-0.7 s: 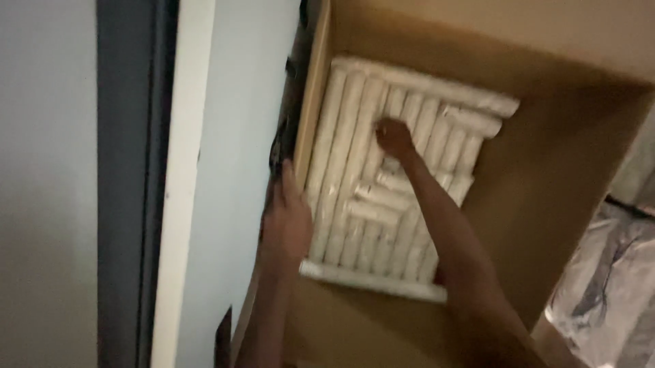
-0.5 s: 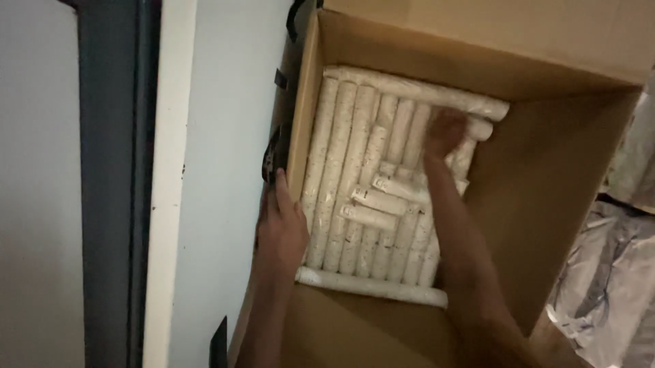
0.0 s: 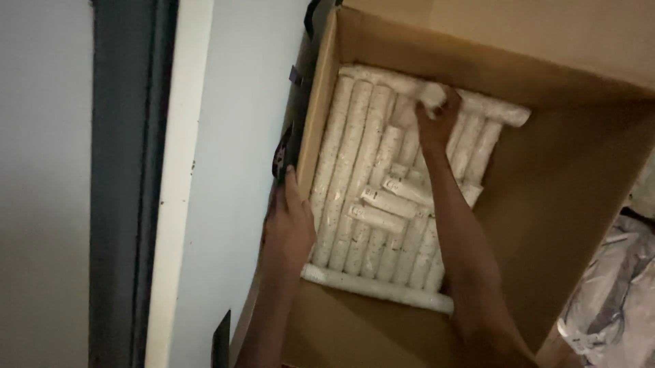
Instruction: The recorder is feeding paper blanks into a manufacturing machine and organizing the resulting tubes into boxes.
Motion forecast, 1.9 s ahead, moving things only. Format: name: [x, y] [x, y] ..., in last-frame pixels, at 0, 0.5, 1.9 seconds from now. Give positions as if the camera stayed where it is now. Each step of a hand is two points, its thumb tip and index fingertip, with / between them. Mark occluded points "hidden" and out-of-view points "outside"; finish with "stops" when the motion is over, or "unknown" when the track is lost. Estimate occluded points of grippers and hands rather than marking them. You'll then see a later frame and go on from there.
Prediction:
short white paper tube: [432, 99] [394, 114] [370, 105]
right hand: [388, 97]/[402, 81] [385, 99]/[408, 90] [394, 139]/[407, 109]

